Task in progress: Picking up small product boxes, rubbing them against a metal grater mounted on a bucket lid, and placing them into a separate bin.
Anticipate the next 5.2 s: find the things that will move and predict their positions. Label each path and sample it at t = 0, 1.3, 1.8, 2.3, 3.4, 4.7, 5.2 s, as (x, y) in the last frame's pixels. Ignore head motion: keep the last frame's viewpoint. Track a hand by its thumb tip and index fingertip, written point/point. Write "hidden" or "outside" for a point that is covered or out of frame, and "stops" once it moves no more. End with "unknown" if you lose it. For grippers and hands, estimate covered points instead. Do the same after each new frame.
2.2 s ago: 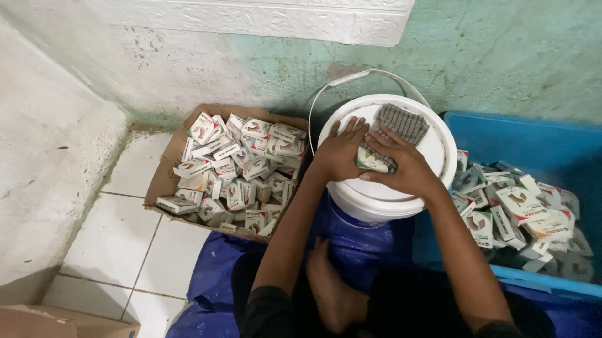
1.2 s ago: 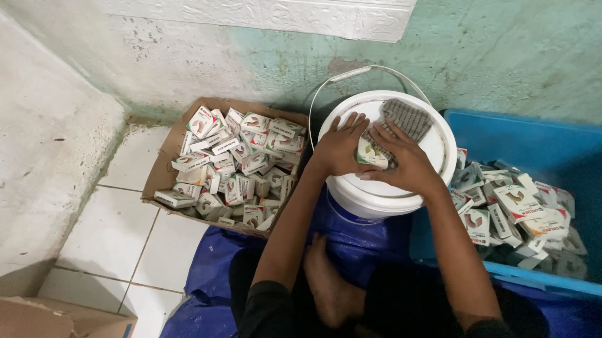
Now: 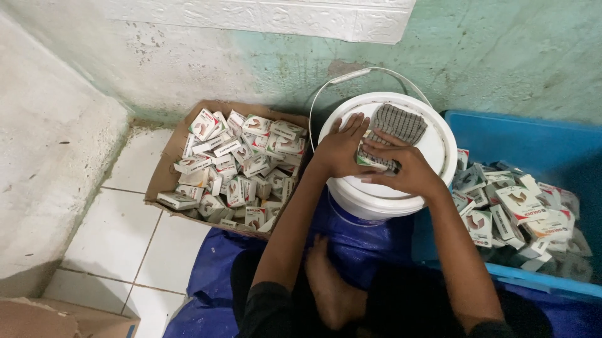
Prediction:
right hand: (362, 181)/(363, 149) (362, 179)/(365, 150) (362, 174)/(363, 151) (365, 164)/(364, 142) (373, 153)/(366, 143) stops

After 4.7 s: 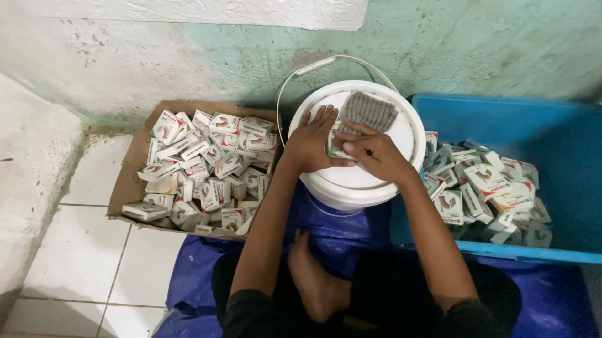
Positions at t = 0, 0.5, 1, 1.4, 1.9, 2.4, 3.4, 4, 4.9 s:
left hand: (354, 167)/(337, 113) (354, 167)/(337, 113) (354, 166)/(338, 114) (353, 168)/(338, 114) (350, 166)/(337, 116) (353, 166)/(338, 116) (344, 166)/(337, 113) stops
right hand: (342, 148)/(337, 150) (340, 148)/(334, 139) (340, 150)/(333, 136) (339, 150)/(337, 148) (337, 155)/(333, 134) (339, 149)/(333, 142) (333, 164)/(336, 130) stops

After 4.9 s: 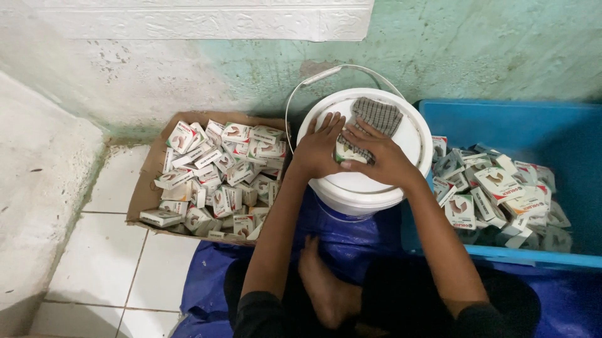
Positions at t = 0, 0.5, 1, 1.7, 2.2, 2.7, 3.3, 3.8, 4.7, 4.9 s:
right hand: (341, 167)/(342, 136) (342, 172)/(338, 152) (342, 166)/(339, 145) (341, 173)/(338, 148) (341, 172)/(341, 137) (341, 171)/(339, 148) (341, 170)/(340, 154) (348, 161)/(348, 150) (343, 166)/(339, 152) (344, 163)/(340, 139)

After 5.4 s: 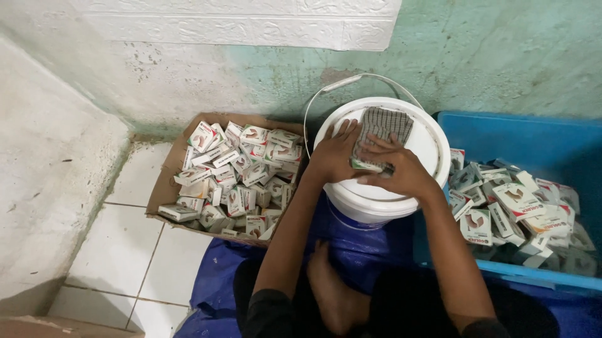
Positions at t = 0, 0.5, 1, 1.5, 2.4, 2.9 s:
gray checked cloth: (383, 133) (387, 132) (390, 126) (382, 133) (383, 131) (391, 122)
right hand: (357, 185)/(356, 154) (358, 181)/(357, 154) (357, 175)/(363, 144) (361, 174)/(359, 158) (359, 173)/(360, 156) (366, 156)/(370, 134)

